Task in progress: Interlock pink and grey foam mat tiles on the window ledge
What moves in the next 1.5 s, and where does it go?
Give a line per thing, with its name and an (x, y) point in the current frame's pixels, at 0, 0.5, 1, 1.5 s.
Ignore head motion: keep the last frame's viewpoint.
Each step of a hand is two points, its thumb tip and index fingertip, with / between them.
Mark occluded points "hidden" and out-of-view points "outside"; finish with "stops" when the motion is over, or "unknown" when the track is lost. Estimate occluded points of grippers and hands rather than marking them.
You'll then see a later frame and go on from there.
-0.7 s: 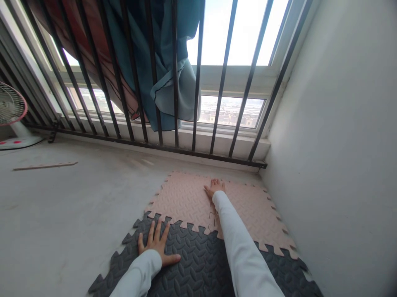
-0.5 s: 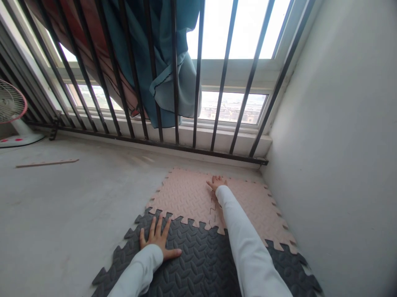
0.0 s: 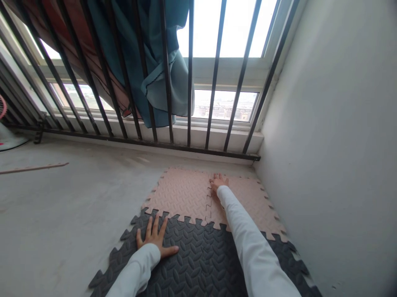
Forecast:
right hand: (211, 183)/(209, 181) (210, 191)/(206, 191) (212, 204)/(206, 205) (206, 230)/(201, 226)

